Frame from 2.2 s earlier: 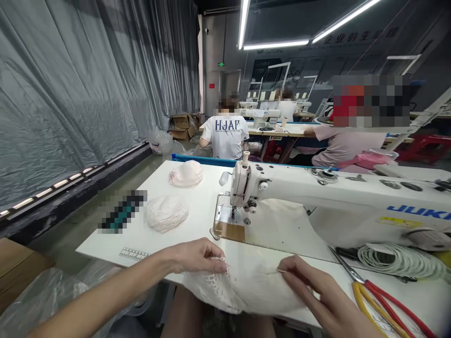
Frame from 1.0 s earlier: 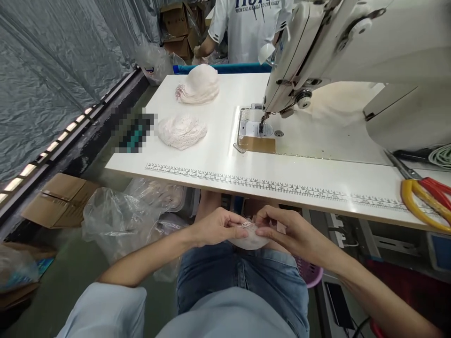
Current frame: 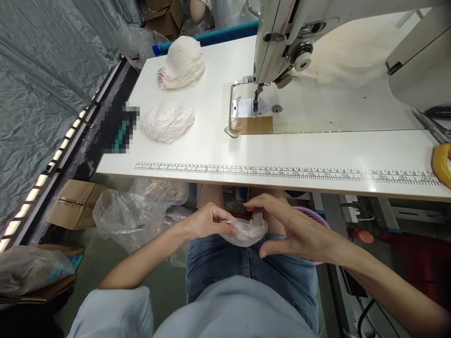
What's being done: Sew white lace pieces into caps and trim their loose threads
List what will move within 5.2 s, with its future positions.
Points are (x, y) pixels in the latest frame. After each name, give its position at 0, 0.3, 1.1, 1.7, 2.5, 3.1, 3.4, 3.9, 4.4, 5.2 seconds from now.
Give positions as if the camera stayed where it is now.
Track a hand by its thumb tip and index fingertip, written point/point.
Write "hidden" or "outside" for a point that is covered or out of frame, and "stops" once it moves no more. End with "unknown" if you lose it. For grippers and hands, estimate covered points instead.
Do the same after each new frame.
white lace cap piece: (245, 231) (236, 228) (234, 226) (238, 232) (239, 232) (245, 230) (245, 231) (246, 228) (249, 225) (252, 225)
left hand: (240, 234)/(245, 229) (235, 223)/(232, 225) (236, 225)/(231, 228) (234, 233)/(235, 229) (232, 230)/(230, 226) (237, 236)/(241, 223) (239, 235)/(241, 227) (248, 231)/(245, 228) (247, 235)/(246, 217) (247, 222)/(246, 221)
right hand: (258, 252)/(245, 213) (248, 241)/(251, 232) (247, 228)/(247, 228) (260, 233)/(250, 235) (258, 227)/(256, 239) (256, 228)/(262, 234) (257, 228)/(260, 236) (255, 234)/(265, 237) (256, 230)/(263, 236) (262, 232)/(267, 238)

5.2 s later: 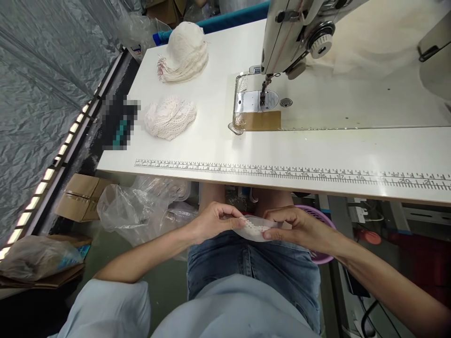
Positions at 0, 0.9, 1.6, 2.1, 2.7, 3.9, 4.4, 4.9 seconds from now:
white lace cap piece: (254, 228) (256, 234) (257, 233) (257, 226) (258, 229) (255, 229) (255, 225) (273, 225)
left hand: (250, 224)/(249, 223) (252, 229)/(251, 231) (252, 233)/(252, 230) (246, 233)/(246, 212) (253, 231)/(251, 223) (252, 222)/(251, 226) (246, 219)/(244, 214) (266, 160)/(264, 132)
right hand: (265, 237)/(270, 241) (263, 243)/(271, 247) (263, 239)/(267, 241) (269, 226)/(271, 232) (267, 231)/(266, 234) (260, 222)/(259, 233) (265, 215)/(265, 228) (283, 215)/(281, 226)

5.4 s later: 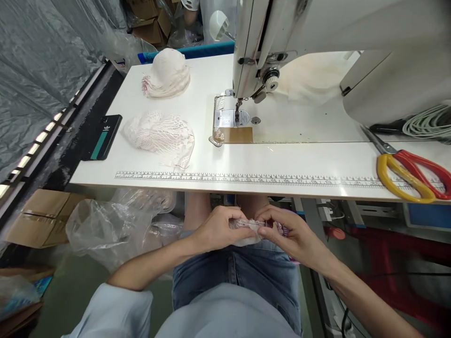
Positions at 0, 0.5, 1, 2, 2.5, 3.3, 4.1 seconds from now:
white lace cap piece: (248, 230) (251, 243) (252, 239) (246, 226) (250, 228) (247, 240) (247, 237)
left hand: (258, 230)/(248, 232) (262, 242)/(252, 240) (260, 240)/(250, 240) (248, 225)/(248, 227) (246, 223)/(249, 228) (254, 235)/(248, 240) (252, 232)/(245, 237)
right hand: (257, 227)/(256, 229) (260, 213)/(259, 220) (309, 227)/(299, 229) (257, 231)/(251, 225) (296, 221)/(292, 225) (256, 232)/(248, 232) (258, 236)/(255, 235)

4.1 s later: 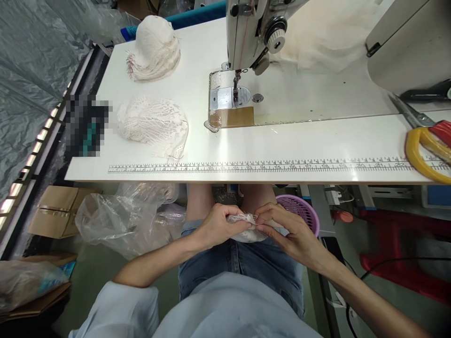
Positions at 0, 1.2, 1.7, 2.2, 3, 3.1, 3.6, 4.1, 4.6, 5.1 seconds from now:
white lace cap piece: (248, 228) (251, 230) (253, 225) (255, 223) (253, 218) (254, 218) (256, 222) (240, 190) (222, 133) (224, 120)
left hand: (253, 224)/(247, 228) (252, 218)/(251, 227) (252, 215)/(251, 216) (253, 210)/(250, 215) (254, 207)/(252, 210) (252, 206)/(249, 207) (257, 207)/(254, 211) (243, 162)/(239, 169) (240, 106)/(235, 111) (225, 93)/(224, 94)
right hand: (260, 227)/(257, 226) (258, 223)/(254, 213) (258, 236)/(262, 234) (260, 217)/(267, 229) (262, 218)/(264, 226) (268, 223)/(269, 230) (258, 212)/(272, 224) (252, 170)/(268, 190) (264, 105)/(245, 109) (257, 112)/(238, 112)

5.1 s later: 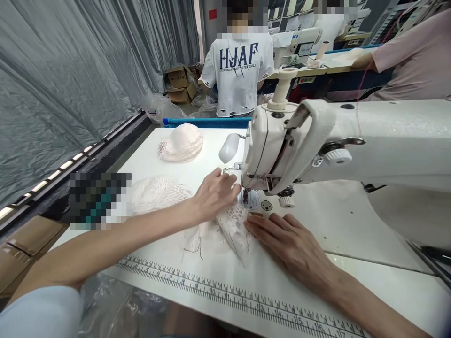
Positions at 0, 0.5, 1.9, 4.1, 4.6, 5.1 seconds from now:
white lace cap piece: (231, 225) (232, 213) (231, 198) (181, 142) stops
white lace cap piece: (161, 194) (161, 194) (161, 194) (187, 208) outside outside
left hand: (235, 198)/(234, 196) (234, 204)/(237, 209) unknown
right hand: (266, 232)/(247, 224) (261, 228)/(243, 217) (256, 231)/(244, 214) unknown

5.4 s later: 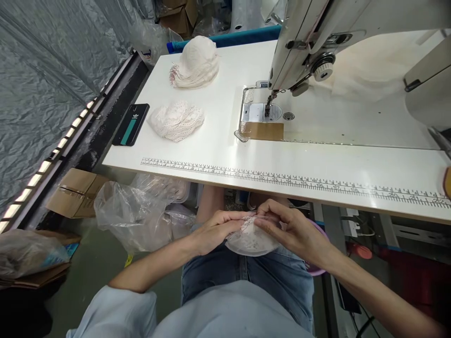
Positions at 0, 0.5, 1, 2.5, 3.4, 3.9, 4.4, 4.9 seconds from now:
white lace cap piece: (252, 238) (252, 233) (248, 229) (246, 227) (246, 226) (243, 220) (246, 222) (246, 223)
left hand: (249, 221)/(258, 213) (253, 224)/(262, 216) (247, 221)/(253, 220) (245, 231)/(243, 228) (244, 227)/(244, 229) (247, 209)/(244, 209) (243, 220)/(241, 202) (242, 224)/(240, 226)
right hand: (259, 221)/(262, 225) (255, 219)/(261, 225) (267, 224)/(269, 230) (257, 224)/(261, 230) (251, 225)/(256, 233) (237, 227)/(241, 212) (254, 218)/(251, 218) (259, 220)/(255, 223)

